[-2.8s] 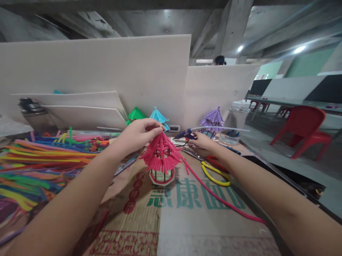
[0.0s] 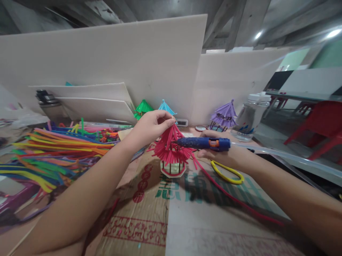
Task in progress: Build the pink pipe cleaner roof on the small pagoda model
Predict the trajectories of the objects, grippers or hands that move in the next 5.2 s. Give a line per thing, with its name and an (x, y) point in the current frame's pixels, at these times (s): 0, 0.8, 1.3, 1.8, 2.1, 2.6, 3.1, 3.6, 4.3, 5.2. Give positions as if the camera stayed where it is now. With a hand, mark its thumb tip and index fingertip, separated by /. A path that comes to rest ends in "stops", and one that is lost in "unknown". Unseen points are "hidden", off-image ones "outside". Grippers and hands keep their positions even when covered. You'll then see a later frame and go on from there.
blue hot glue gun: (204, 144) (205, 143) (205, 143) (203, 145) (211, 135) (218, 128) (213, 130) (200, 141) (204, 139) (205, 143)
left hand: (176, 120)/(173, 125) (176, 121)/(174, 126) (176, 121)/(174, 125) (176, 121)/(174, 126) (171, 116)/(168, 121) (171, 118)/(171, 119) (177, 114)/(180, 110) (197, 141)/(202, 134) (172, 118)/(173, 117) (175, 119)/(174, 122)
right hand: (192, 154)/(203, 148) (191, 154)/(202, 147) (191, 154)/(203, 148) (190, 156)/(201, 149) (197, 145)/(201, 142) (207, 133)/(206, 137) (203, 137)/(203, 137) (188, 152)/(194, 142) (193, 147)/(197, 143) (193, 153)/(200, 148)

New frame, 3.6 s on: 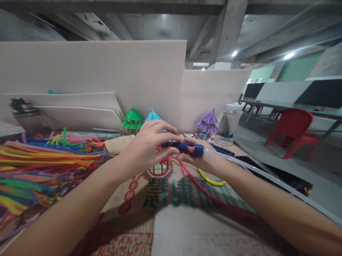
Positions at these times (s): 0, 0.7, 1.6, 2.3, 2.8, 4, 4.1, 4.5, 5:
blue hot glue gun: (183, 147) (187, 145) (187, 149) (187, 150) (188, 149) (189, 145) (189, 145) (190, 143) (193, 141)
left hand: (179, 148)/(183, 141) (158, 127)/(160, 126) (160, 128)/(160, 130) stops
right hand: (172, 158)/(178, 148) (176, 153)/(181, 150) (176, 158)/(184, 154) (175, 161)/(184, 155) (175, 160)/(184, 153) (177, 154)/(180, 148) (177, 154)/(182, 149) (178, 152)/(185, 148) (182, 150)/(187, 147)

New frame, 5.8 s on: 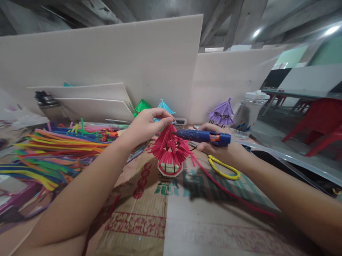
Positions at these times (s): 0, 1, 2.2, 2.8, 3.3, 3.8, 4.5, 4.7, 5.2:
blue hot glue gun: (204, 137) (204, 135) (198, 142) (195, 145) (191, 148) (194, 145) (198, 139) (204, 131) (220, 119)
right hand: (192, 146)/(199, 139) (190, 142)/(199, 138) (188, 150)/(196, 143) (186, 155)/(194, 146) (184, 157)/(194, 149) (186, 153)/(196, 145) (192, 147)/(200, 141) (200, 136)/(204, 135) (231, 117)/(208, 126)

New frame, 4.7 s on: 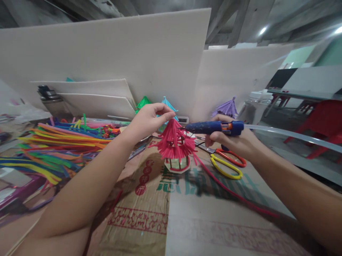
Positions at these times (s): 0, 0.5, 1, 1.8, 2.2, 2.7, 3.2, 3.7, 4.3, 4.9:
blue hot glue gun: (215, 128) (230, 117) (200, 118) (197, 125) stops
long pink pipe cleaner: (228, 191) (228, 191) (228, 191) (228, 191) (232, 186) hidden (227, 209) (231, 209) (229, 202) (218, 197)
left hand: (175, 114)/(173, 118) (175, 114)/(174, 118) (176, 115)/(174, 119) (176, 114)/(174, 119) (178, 115)/(175, 119) (178, 115)/(175, 120) (180, 116)/(177, 120) (182, 117)/(178, 121) (183, 117)/(180, 121) (178, 113)/(174, 118)
right hand: (205, 134)/(209, 134) (238, 116)/(213, 125) (195, 126)/(195, 124) (203, 137)/(205, 139) (192, 152)/(195, 152) (194, 127)/(201, 139) (185, 141)/(191, 151) (184, 143)/(190, 152) (183, 140)/(187, 147) (180, 146)/(187, 151)

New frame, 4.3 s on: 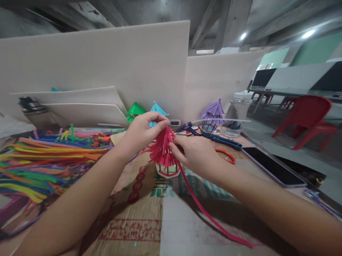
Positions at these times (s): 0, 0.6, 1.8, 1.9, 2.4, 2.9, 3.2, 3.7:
long pink pipe cleaner: (197, 202) (189, 198) (183, 190) (182, 190) (178, 188) (175, 194) (163, 205) (162, 204)
right hand: (172, 144)/(177, 150) (168, 150)/(177, 154) (168, 153)/(174, 157) (172, 150)/(177, 153) (176, 145)/(167, 145) (172, 151)/(170, 151) (172, 148)/(171, 150) (174, 145)/(167, 147)

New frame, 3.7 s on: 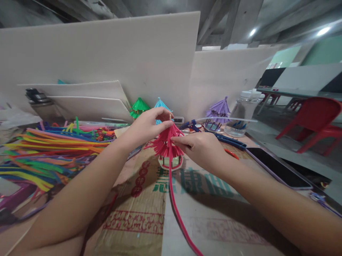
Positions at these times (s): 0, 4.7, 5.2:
small pagoda model with pink roof: (170, 144) (181, 151) (183, 151)
long pink pipe cleaner: (173, 198) (137, 187) (142, 185)
right hand: (178, 142)/(171, 143) (180, 122)/(179, 124) (182, 121)/(179, 126)

